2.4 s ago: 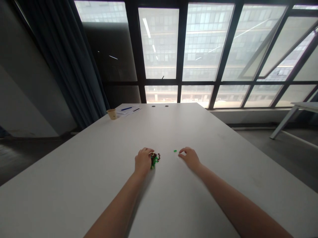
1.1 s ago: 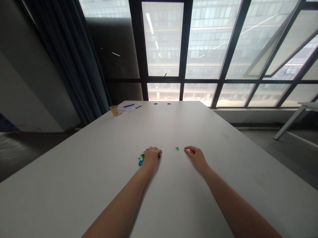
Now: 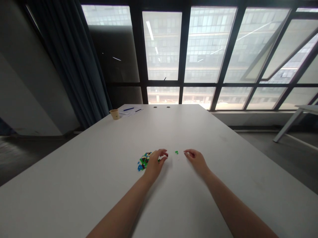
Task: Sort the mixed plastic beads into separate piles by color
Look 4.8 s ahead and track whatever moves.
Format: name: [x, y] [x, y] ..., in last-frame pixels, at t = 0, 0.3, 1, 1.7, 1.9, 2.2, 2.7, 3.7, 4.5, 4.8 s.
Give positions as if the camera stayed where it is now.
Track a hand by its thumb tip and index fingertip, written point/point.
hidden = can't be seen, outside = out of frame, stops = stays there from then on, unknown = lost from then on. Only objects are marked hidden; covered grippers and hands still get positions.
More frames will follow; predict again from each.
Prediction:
small brown bead: [167, 155] [172, 160] [173, 162] [192, 153] [192, 152] [192, 152] hidden hidden hidden hidden
small brown bead: hidden hidden hidden hidden hidden hidden hidden [173, 162] [173, 162] [179, 157]
left hand: [166, 157]/[167, 152] [171, 161]/[171, 156] [172, 163]/[170, 156] [166, 157]/[165, 151] [161, 154]/[160, 149] [151, 152]/[153, 150] [160, 158]/[162, 158] [172, 159]/[171, 160] stops
right hand: [186, 153]/[184, 153] [179, 158]/[178, 156] [174, 165]/[172, 164] [194, 153]/[192, 153] [195, 153]/[193, 151] [196, 153]/[193, 151] [193, 153]/[190, 150] [183, 156]/[179, 155] [175, 164]/[175, 163] [182, 157]/[180, 157]

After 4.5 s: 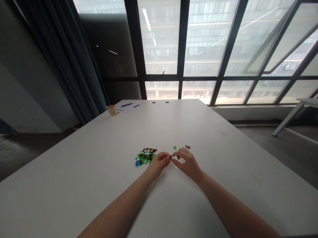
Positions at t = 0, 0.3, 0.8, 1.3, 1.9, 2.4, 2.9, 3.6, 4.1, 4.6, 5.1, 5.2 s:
small brown bead: [170, 157] [176, 153] [192, 147] [192, 147] hidden hidden hidden hidden hidden hidden hidden hidden
small brown bead: hidden hidden hidden hidden hidden [163, 151] [169, 156] [172, 158] stops
left hand: [171, 157]/[170, 158] [170, 155]/[169, 156] [164, 150]/[163, 151] [152, 150]/[155, 149] [156, 156]/[158, 156] [163, 152]/[163, 151] [168, 155]/[168, 154] [172, 159]/[171, 157] stops
right hand: [173, 159]/[173, 158] [180, 153]/[178, 153] [193, 147]/[193, 147] [194, 148]/[193, 147] [192, 148]/[190, 147] [191, 148]/[189, 148] [184, 150]/[181, 150] [180, 154]/[176, 153] [174, 160]/[172, 159] stops

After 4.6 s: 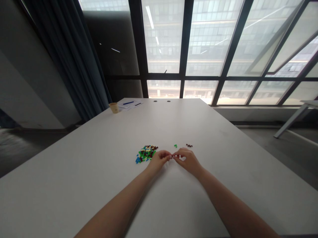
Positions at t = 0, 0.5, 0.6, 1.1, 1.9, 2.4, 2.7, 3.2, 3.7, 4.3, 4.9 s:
small brown bead: [172, 156] [172, 155] [172, 155] [194, 147] [191, 147] hidden hidden hidden hidden hidden hidden
small green bead: hidden hidden hidden hidden hidden hidden hidden hidden [164, 149] [171, 155] [184, 147]
left hand: [173, 157]/[172, 158] [172, 156]/[172, 156] [172, 156]/[172, 156] [169, 156]/[170, 156] [155, 151]/[158, 150] [156, 153]/[158, 155] [156, 151]/[159, 154] [155, 148]/[158, 150] [165, 149]/[165, 150] [172, 153]/[169, 152] [170, 151]/[168, 152]
right hand: [175, 157]/[173, 157] [175, 157]/[172, 156] [175, 157]/[171, 156] [195, 147]/[193, 148] [193, 146]/[192, 148] [191, 147]/[190, 149] [191, 147]/[190, 149] [190, 147]/[189, 149] [185, 149]/[183, 151] [174, 157]/[172, 155] [184, 147]/[185, 148]

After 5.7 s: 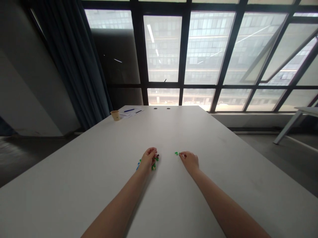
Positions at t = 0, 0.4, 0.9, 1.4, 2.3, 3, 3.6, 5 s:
small green bead: hidden hidden hidden [170, 159] [172, 161] [187, 151] [188, 151] [179, 153]
left hand: [158, 150]/[156, 150] [157, 152]/[157, 153] [161, 160]/[163, 161] [170, 160]/[171, 155] [172, 161]/[169, 152] [166, 160]/[166, 155] [157, 160]/[158, 159] [164, 161]/[167, 161]
right hand: [181, 154]/[180, 155] [181, 155]/[178, 153] [189, 152]/[185, 150] [181, 156]/[177, 155] [174, 164]/[171, 162] [189, 151]/[187, 149] [189, 152]/[187, 150] [181, 157]/[178, 155]

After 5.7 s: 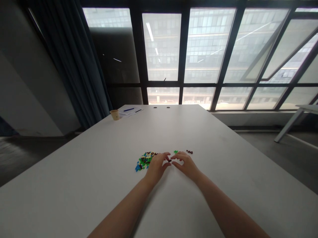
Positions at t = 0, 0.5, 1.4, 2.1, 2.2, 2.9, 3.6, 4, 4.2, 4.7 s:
small brown bead: [170, 161] [171, 161] [193, 155] [193, 154] [193, 154] [193, 154] hidden hidden hidden hidden
left hand: [170, 164]/[170, 155] [170, 163]/[170, 155] [168, 164]/[170, 158] [150, 154]/[155, 152] [148, 153]/[152, 151] [157, 157]/[159, 153] [155, 157]/[157, 156] stops
right hand: [173, 162]/[171, 159] [173, 163]/[171, 161] [196, 154]/[195, 154] [196, 152]/[196, 153] [196, 151]/[196, 153] [195, 151]/[194, 153] stops

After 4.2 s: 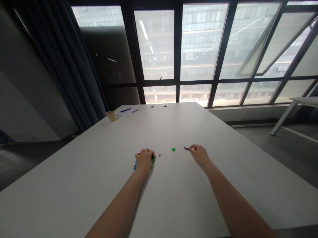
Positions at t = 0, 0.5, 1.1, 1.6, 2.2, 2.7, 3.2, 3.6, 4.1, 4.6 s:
long brown bead: hidden hidden [152, 153] [168, 155] [170, 159] [170, 158] [194, 148] [193, 150] [192, 150] hidden
left hand: [152, 154]/[154, 155] [152, 153]/[154, 154] [153, 153]/[156, 152] [167, 157]/[168, 154] [170, 161]/[171, 156] [170, 160]/[172, 160] [165, 154]/[165, 156] [163, 152]/[163, 154] [153, 153]/[154, 153] [160, 158]/[162, 157]
right hand: [190, 148]/[189, 149] [190, 147]/[189, 149] [190, 148]/[189, 149] [176, 156]/[173, 152] [172, 163]/[170, 158] [172, 163]/[170, 157] [194, 149]/[193, 147] [193, 151]/[193, 148] [193, 144]/[193, 148] [191, 146]/[190, 149]

